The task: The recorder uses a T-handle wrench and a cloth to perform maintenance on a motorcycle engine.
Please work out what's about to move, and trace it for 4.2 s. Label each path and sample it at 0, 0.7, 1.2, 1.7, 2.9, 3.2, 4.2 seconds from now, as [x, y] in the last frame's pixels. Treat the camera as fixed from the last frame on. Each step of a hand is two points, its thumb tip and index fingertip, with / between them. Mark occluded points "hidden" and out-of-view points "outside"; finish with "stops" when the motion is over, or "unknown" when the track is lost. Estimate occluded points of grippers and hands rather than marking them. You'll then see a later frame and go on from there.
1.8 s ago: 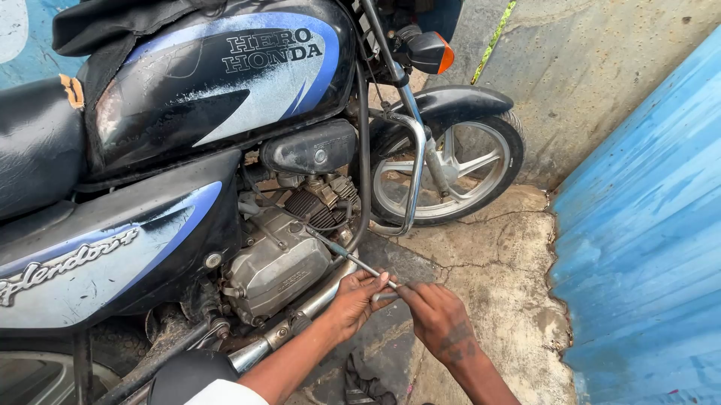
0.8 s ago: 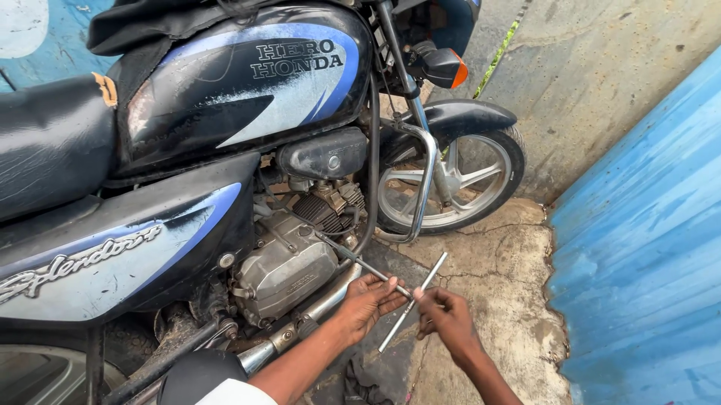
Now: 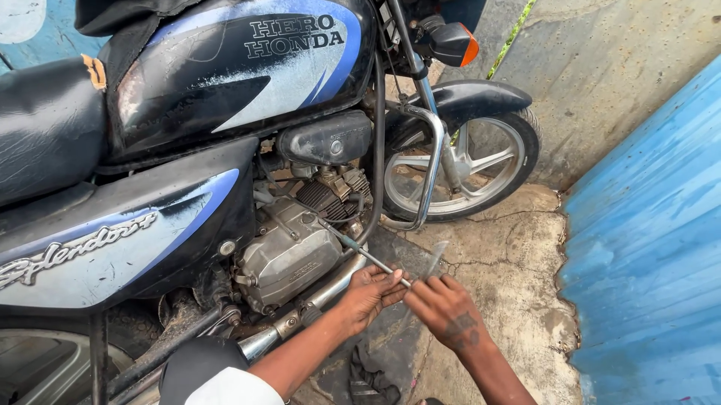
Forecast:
right hand: [412, 296]/[414, 297] [412, 303]/[414, 287] [423, 299]/[413, 286] [432, 293]/[434, 294] [426, 297]/[413, 293] [427, 293]/[431, 286] [424, 300]/[411, 286]

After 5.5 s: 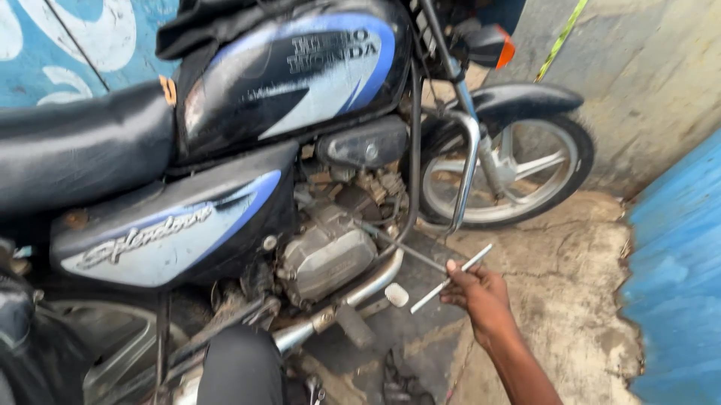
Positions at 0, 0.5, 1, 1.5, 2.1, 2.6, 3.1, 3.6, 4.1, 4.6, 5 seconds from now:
metal T-handle wrench: [417, 255] [420, 250] [418, 249] [416, 250] [399, 258] [396, 262] stops
right hand: [450, 264]/[450, 270] [453, 259]/[453, 267] [451, 257]/[449, 267] [448, 270]/[450, 269] [433, 286]/[442, 278] [435, 307]/[423, 296] [441, 296]/[452, 294] [422, 302]/[427, 284] [434, 310]/[424, 287] [436, 287]/[440, 308] [426, 293]/[432, 292]

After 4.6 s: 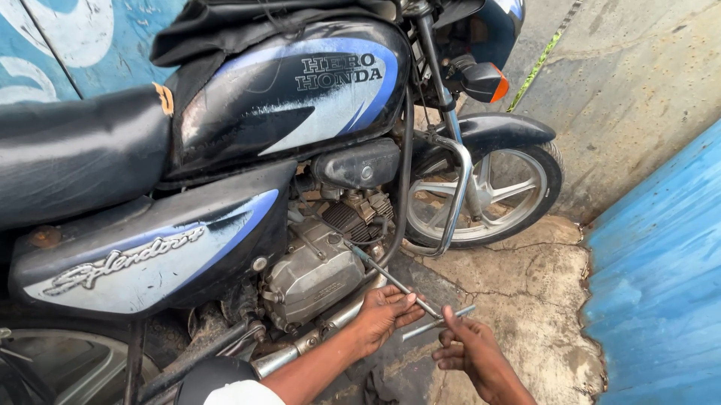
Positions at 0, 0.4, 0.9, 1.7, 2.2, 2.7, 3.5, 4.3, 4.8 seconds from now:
left hand: [413, 298]/[414, 293] [414, 298]/[414, 294] [414, 299]/[414, 295] [413, 299]/[412, 295] [423, 307]/[424, 313] [423, 306]/[421, 305] [424, 306]/[421, 309] [416, 307]/[418, 307] [417, 307]/[417, 305]
right hand: [444, 315]/[446, 336] [434, 320]/[437, 319] [435, 328]/[437, 319] [437, 327]/[440, 329] [437, 330]/[434, 311] [444, 336]/[432, 311] [435, 325]/[436, 330] [445, 329]/[435, 324] [435, 323]/[436, 322]

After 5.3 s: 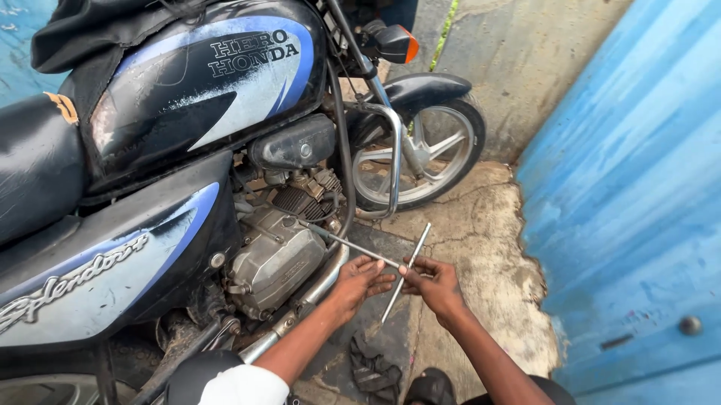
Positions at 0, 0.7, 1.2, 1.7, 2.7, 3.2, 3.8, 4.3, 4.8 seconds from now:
right hand: [402, 270]/[405, 262] [403, 274]/[408, 262] [409, 275]/[400, 264] [414, 279]/[412, 285] [410, 280]/[412, 284] [402, 279]/[400, 272] [410, 267]/[408, 276] [408, 278]/[401, 271] [415, 272]/[410, 278]

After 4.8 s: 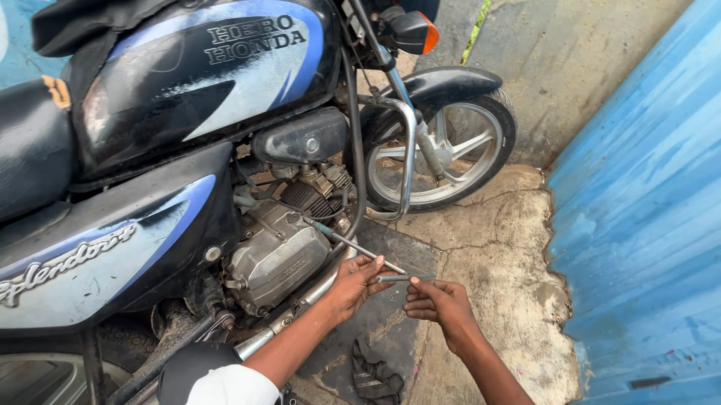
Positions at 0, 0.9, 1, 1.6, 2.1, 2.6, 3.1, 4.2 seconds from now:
left hand: [383, 258]/[385, 264] [380, 262]/[383, 266] [381, 264]/[383, 267] [383, 266]/[382, 265] [392, 276]/[387, 270] [393, 277]/[386, 270] [392, 272]/[386, 268] [388, 268]/[387, 267]
right hand: [417, 282]/[412, 288] [418, 291]/[400, 273] [419, 291]/[397, 274] [409, 286]/[408, 287] [399, 294]/[402, 289] [408, 287]/[409, 298] [404, 291]/[408, 285] [398, 290]/[400, 278]

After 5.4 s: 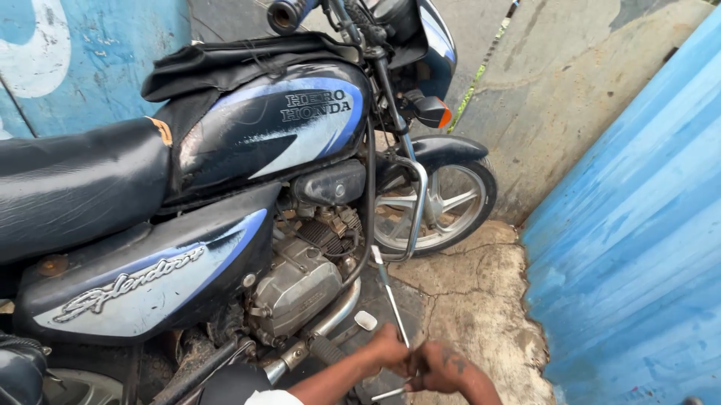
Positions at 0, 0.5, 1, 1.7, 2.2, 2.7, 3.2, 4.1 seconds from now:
left hand: [412, 352]/[410, 352] [401, 380]/[385, 375] [364, 282]/[360, 266] [346, 271]/[334, 238] [344, 273]/[333, 240] [339, 273]/[328, 242] stops

